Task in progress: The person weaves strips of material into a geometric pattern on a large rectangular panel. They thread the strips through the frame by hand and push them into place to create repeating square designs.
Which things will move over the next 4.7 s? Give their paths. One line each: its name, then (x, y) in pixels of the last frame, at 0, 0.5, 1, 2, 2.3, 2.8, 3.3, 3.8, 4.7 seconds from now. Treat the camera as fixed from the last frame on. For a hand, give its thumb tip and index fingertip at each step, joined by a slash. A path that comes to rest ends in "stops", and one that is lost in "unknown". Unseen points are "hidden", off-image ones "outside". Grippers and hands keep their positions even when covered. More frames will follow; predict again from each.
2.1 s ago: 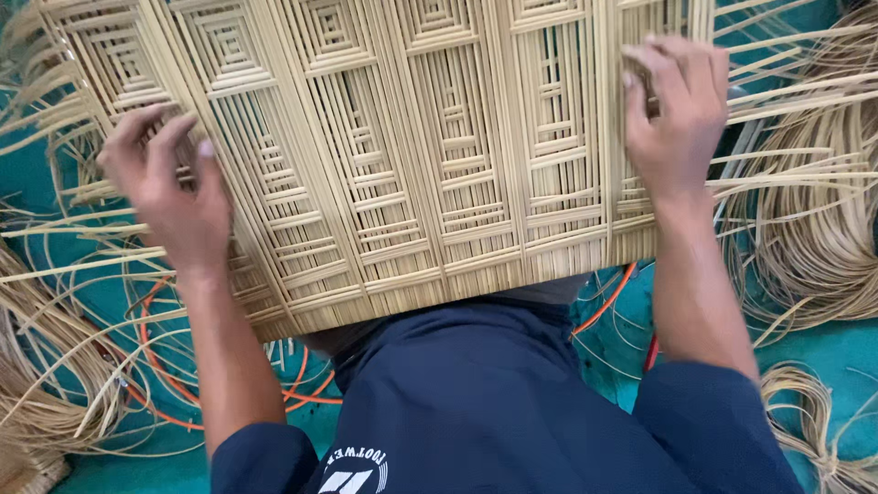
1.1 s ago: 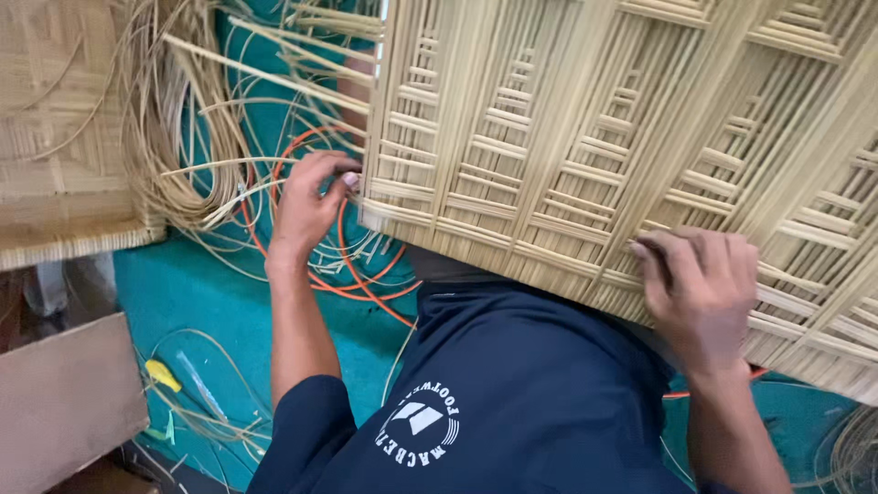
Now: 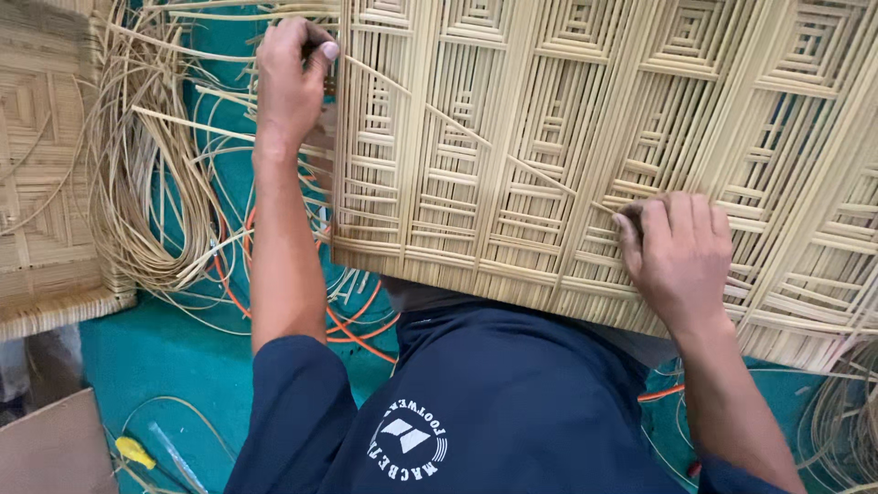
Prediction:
long tan weaving strip: (542, 176) (587, 187) (574, 194) (589, 185) (570, 177) (590, 175) (604, 80) (604, 75) (592, 72)
left hand: (330, 45)/(325, 51) (333, 37)/(335, 39) (287, 71)/(291, 62) (331, 39)/(332, 44) (328, 36)/(328, 43) (322, 35)/(317, 49) (305, 13)/(298, 33) (310, 27)/(304, 48) (284, 59)/(287, 42)
right hand: (618, 210)/(641, 214) (708, 268)/(713, 262) (738, 298)/(765, 266) outside outside outside outside outside unknown

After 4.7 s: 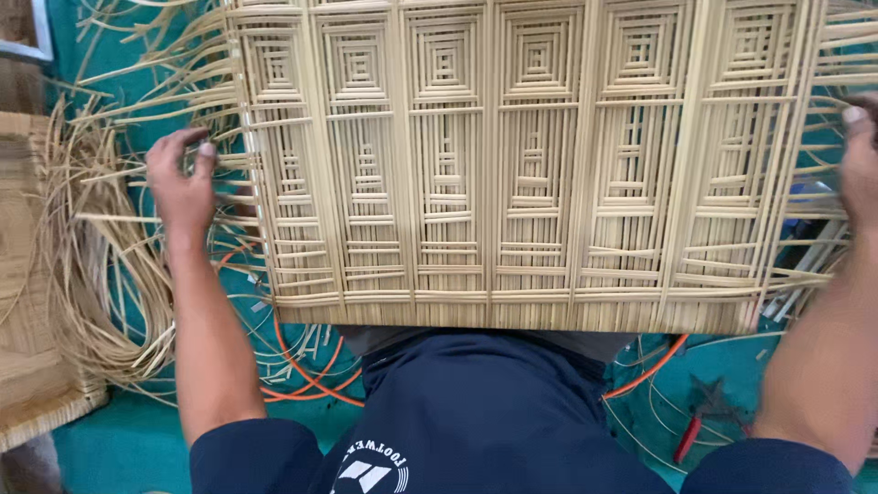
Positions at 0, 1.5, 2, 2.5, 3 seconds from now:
long tan weaving strip: hidden hidden hidden (472, 249) (475, 269)
left hand: (205, 147)/(206, 132) (304, 105)/(303, 97) (326, 167)/(322, 159) (302, 231)/(295, 220) (273, 271)/(263, 273)

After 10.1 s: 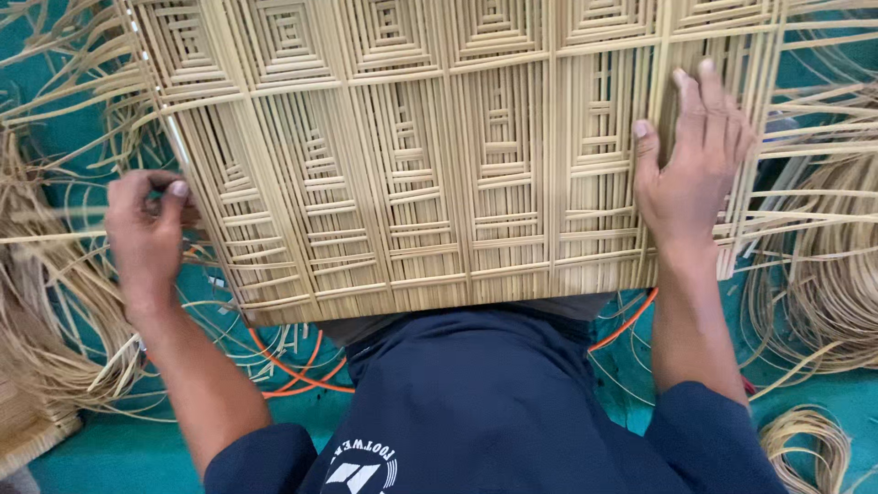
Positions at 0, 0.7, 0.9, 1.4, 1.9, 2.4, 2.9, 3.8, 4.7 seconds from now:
left hand: (175, 187)/(174, 182) (437, 180)/(405, 114) (440, 161)/(404, 94) (393, 175)/(346, 119) (353, 171)/(317, 122) (329, 174)/(289, 132) (327, 182)/(287, 139) (320, 222)/(287, 183) (214, 274)/(210, 268)
right hand: (639, 118)/(674, 73) (511, 175)/(529, 98) (548, 138)/(592, 61) (594, 144)/(640, 75) (671, 121)/(700, 52) (670, 133)/(705, 76) (664, 144)/(690, 89) (547, 221)/(542, 220) (495, 234)/(491, 225)

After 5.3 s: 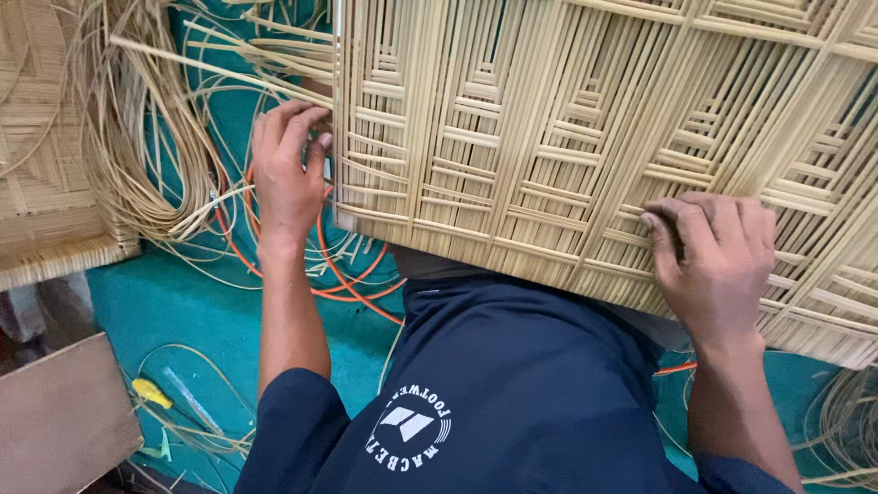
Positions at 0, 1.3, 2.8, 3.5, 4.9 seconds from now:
long tan weaving strip: (562, 206) (641, 109) (652, 107) (654, 106) (603, 149)
left hand: (323, 134)/(325, 114) outside outside outside (306, 78)/(301, 86)
right hand: (649, 204)/(658, 206) (724, 222)/(734, 199) (783, 203)/(782, 194) (786, 205)/(783, 192) (777, 231)/(747, 210)

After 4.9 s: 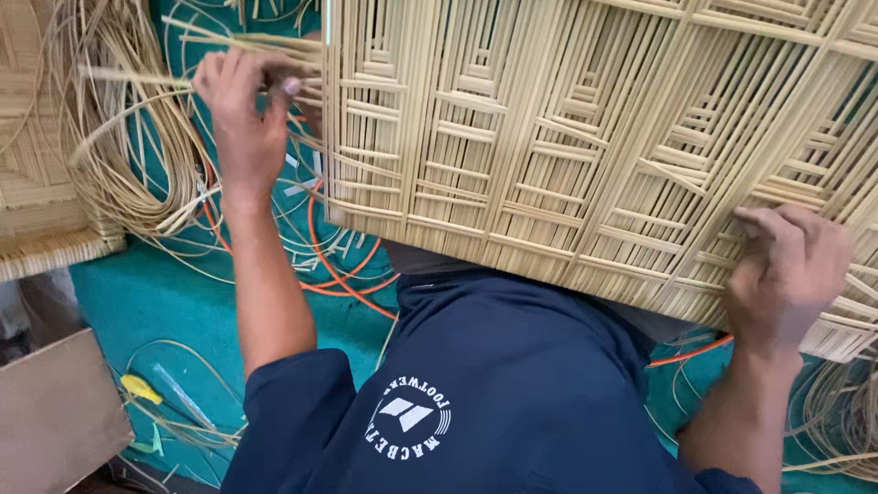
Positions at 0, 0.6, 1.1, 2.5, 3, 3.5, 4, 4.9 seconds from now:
long tan weaving strip: (604, 150) (584, 199) (581, 207) (572, 203) (597, 213) (635, 217) (652, 211) (665, 222)
left hand: (296, 74)/(292, 82) (292, 150)/(297, 149) (305, 170)/(310, 151) (319, 141)/(316, 145) (626, 230)/(632, 223) (684, 232)/(679, 230) (692, 228)/(694, 223) (738, 241)/(705, 233)
right hand: (775, 232)/(746, 211) (751, 234)/(725, 236) (702, 241)/(708, 244) (535, 201)/(554, 194) (756, 259)/(768, 257) (800, 253)/(808, 252) (808, 251)/(812, 250) outside

